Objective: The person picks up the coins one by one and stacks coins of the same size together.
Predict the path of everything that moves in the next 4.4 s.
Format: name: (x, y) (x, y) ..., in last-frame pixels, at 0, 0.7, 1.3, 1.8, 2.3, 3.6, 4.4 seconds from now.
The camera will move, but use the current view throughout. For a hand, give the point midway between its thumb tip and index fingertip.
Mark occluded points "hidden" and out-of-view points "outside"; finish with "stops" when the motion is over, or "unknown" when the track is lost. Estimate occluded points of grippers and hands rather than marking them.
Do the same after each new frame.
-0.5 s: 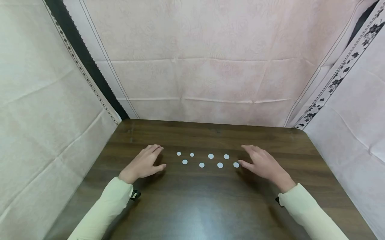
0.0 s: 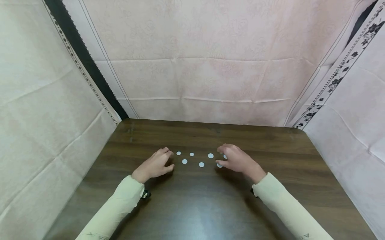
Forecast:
medium silver coin: (185, 161) (185, 161) (185, 162) (184, 163) (185, 169) (188, 177) (188, 177)
left hand: (172, 161) (181, 162) (182, 163) (182, 164) (183, 170) (186, 177) (186, 178)
right hand: (216, 157) (190, 162) (187, 164) (186, 165) (187, 172) (193, 172) (201, 165)

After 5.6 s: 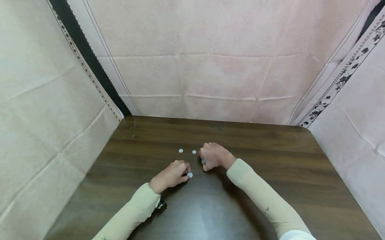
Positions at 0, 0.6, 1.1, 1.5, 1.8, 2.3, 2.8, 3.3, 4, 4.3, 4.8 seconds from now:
medium silver coin: (203, 162) (203, 163) (200, 168) (196, 171) (193, 173) stops
right hand: (206, 162) (204, 165) (200, 170) (198, 173) (195, 175) stops

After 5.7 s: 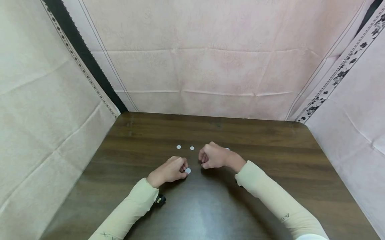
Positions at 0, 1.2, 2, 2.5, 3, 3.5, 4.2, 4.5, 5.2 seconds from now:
large silver coin: (220, 159) (220, 159) (219, 158) (219, 156) (216, 158) (211, 162) (204, 168) stops
right hand: (200, 164) (220, 160) (222, 158) (222, 157) (220, 157) (214, 162) (207, 168) stops

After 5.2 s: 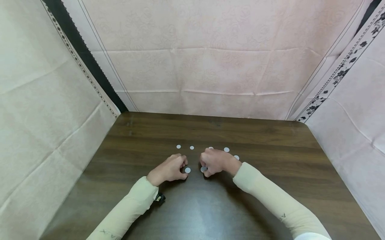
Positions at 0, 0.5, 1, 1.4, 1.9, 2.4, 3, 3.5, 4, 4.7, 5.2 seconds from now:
left hand: (185, 171) (194, 170) (198, 171) stops
right hand: (207, 169) (206, 170) (204, 171) (202, 172) (208, 165) (210, 151) (212, 151) (211, 152) (211, 150) (212, 151) (212, 156)

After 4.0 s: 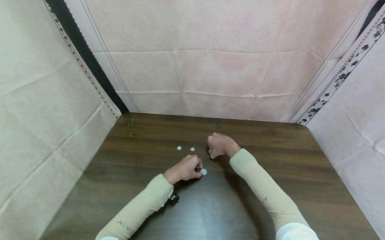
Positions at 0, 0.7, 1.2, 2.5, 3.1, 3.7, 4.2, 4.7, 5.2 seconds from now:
large silver coin: (211, 151) (211, 153) (212, 157) (207, 171) (205, 172) stops
right hand: (212, 152) (213, 153) (213, 157) (210, 172) (207, 174) stops

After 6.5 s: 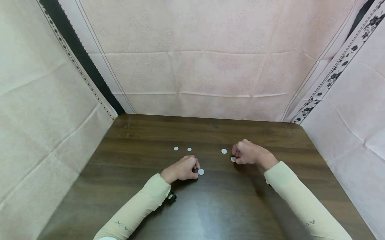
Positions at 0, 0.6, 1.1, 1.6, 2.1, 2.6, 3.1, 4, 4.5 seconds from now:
large silver coin: (233, 159) (233, 158) (233, 158) (232, 160) (226, 166) (219, 170) stops
left hand: (196, 173) (197, 173) (197, 173) (197, 173) (197, 173) (197, 173) (197, 172) (212, 173) (215, 174)
right hand: (234, 158) (233, 160) (235, 160) (234, 160) (229, 166) (222, 169) (222, 171) (218, 174) (219, 174)

